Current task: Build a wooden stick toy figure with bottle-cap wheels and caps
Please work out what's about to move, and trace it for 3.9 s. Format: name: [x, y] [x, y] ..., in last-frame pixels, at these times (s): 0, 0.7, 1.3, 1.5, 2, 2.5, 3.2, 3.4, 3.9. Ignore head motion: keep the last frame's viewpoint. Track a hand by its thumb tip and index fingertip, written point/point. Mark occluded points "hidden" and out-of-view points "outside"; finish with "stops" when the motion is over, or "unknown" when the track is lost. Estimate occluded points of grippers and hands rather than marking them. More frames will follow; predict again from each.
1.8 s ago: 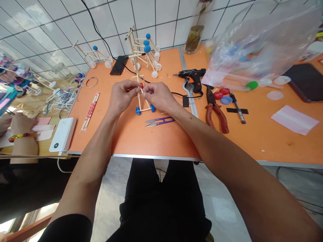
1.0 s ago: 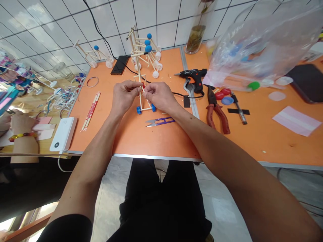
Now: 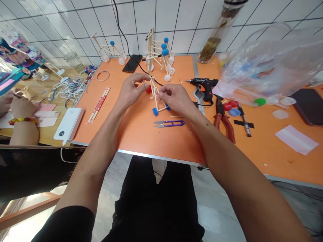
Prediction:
wooden stick tricycle with red and blue bottle-cap wheels: [154, 91] [152, 93] [152, 93] [152, 93] [152, 93] [152, 93] [147, 92] stops
left hand: [150, 87]/[148, 82] [136, 79]/[133, 77] [143, 93]/[141, 84] [140, 93]/[138, 83] [138, 91]/[136, 82] [140, 93]/[140, 82] [142, 80]/[141, 85] [145, 82]/[144, 89] [152, 88]/[147, 92]
right hand: [158, 95]/[157, 97] [173, 88]/[169, 90] [168, 100]/[164, 99] [167, 103]/[162, 101] [171, 100]/[165, 100] [168, 102]/[163, 101] [151, 94]/[150, 95] stops

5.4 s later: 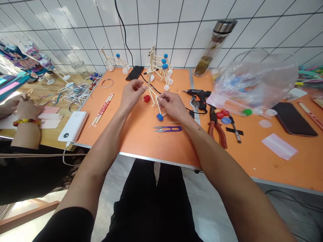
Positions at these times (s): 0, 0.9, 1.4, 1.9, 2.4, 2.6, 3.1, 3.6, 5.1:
wooden stick tricycle with red and blue bottle-cap wheels: [152, 96] [152, 100] [153, 99] [152, 99] [152, 99] [152, 98] [152, 98] [151, 97] [141, 101]
left hand: [146, 87]/[144, 85] [155, 90]/[148, 95] [151, 90]/[148, 93] [150, 90]/[148, 94] [152, 89]/[146, 94] [150, 89]/[145, 93] [148, 89]/[147, 91] [142, 95]/[142, 91] [127, 96]/[130, 90]
right hand: [158, 99]/[158, 103] [154, 103]/[154, 108] [155, 101]/[158, 107] [154, 101]/[158, 106] [155, 103]/[157, 107] [155, 104]/[153, 105] [159, 98]/[155, 99] [169, 101]/[165, 104] [168, 104]/[165, 104]

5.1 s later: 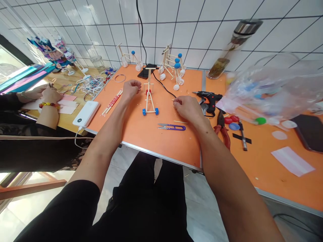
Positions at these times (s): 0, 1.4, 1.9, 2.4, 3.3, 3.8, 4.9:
wooden stick tricycle with red and blue bottle-cap wheels: [149, 96] [149, 96] [149, 96] [149, 96] [149, 96] [155, 98] [163, 93]
right hand: [176, 103]/[173, 103] [176, 104]/[173, 105] [176, 105]/[173, 106] [176, 105]/[173, 107] [167, 103]/[162, 105] [162, 106]/[160, 108] [186, 93]/[180, 93]

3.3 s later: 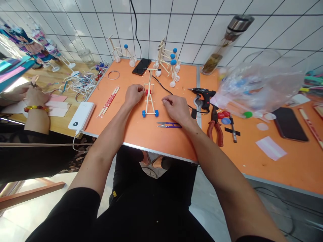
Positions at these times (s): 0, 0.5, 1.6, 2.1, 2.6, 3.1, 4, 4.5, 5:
wooden stick tricycle with red and blue bottle-cap wheels: [149, 98] [153, 97] [160, 91] [156, 92] [153, 90] stops
right hand: [165, 101]/[160, 102] [160, 104]/[157, 107] [183, 90]/[176, 90] [181, 93]/[175, 93] [181, 94]/[175, 93] [181, 95]/[175, 94] [176, 95]/[171, 95] [163, 103]/[163, 94] [161, 102]/[161, 96]

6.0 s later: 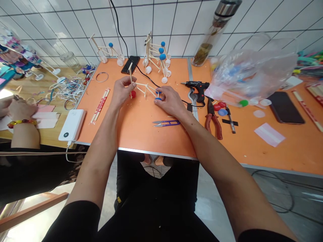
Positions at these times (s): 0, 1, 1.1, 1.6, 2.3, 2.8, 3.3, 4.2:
left hand: [138, 85]/[135, 82] [134, 80]/[130, 80] [134, 79]/[130, 79] [131, 78]/[128, 79] [132, 82]/[129, 80] [128, 83]/[128, 80] [132, 82]/[130, 80] [133, 84]/[130, 82]
right hand: [156, 102]/[153, 93] [156, 100]/[154, 90] [155, 99]/[155, 91] [154, 99]/[155, 91] [161, 91]/[161, 84] [161, 97]/[157, 91] [157, 101]/[152, 96] [155, 100]/[153, 91]

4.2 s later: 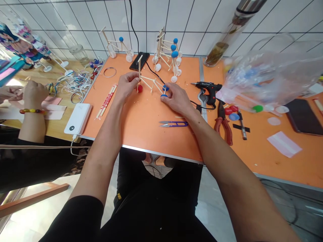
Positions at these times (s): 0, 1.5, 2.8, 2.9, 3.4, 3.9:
left hand: [141, 81]/[139, 79] [140, 77]/[138, 78] [171, 91]/[156, 101] [172, 93]/[159, 102] [176, 99]/[166, 105] [170, 90]/[157, 104]
right hand: [163, 99]/[161, 89] [163, 99]/[161, 87] [167, 96]/[162, 96] [167, 97]/[162, 96] [169, 95]/[166, 95] [177, 90]/[171, 90]

